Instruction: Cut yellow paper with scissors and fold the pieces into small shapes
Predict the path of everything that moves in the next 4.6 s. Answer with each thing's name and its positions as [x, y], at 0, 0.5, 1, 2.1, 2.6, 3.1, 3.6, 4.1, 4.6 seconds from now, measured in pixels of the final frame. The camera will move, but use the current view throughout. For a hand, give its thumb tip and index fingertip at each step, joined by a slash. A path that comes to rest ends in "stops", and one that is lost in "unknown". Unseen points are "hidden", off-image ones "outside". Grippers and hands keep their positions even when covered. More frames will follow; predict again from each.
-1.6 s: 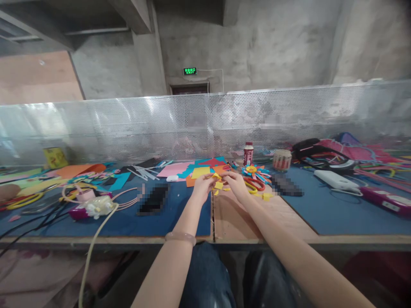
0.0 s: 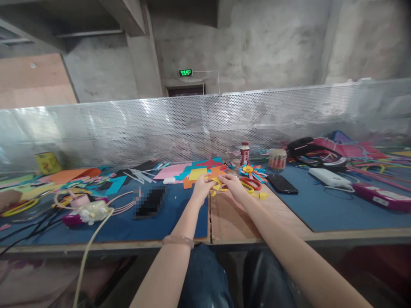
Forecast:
left hand: [217, 182]/[213, 174] [218, 178]/[219, 178] [215, 178]/[214, 177] [220, 184]/[216, 184] [216, 180]/[215, 181] [215, 180]/[214, 178] [212, 179]/[212, 177] [212, 178]/[212, 177] [216, 180]/[217, 178]

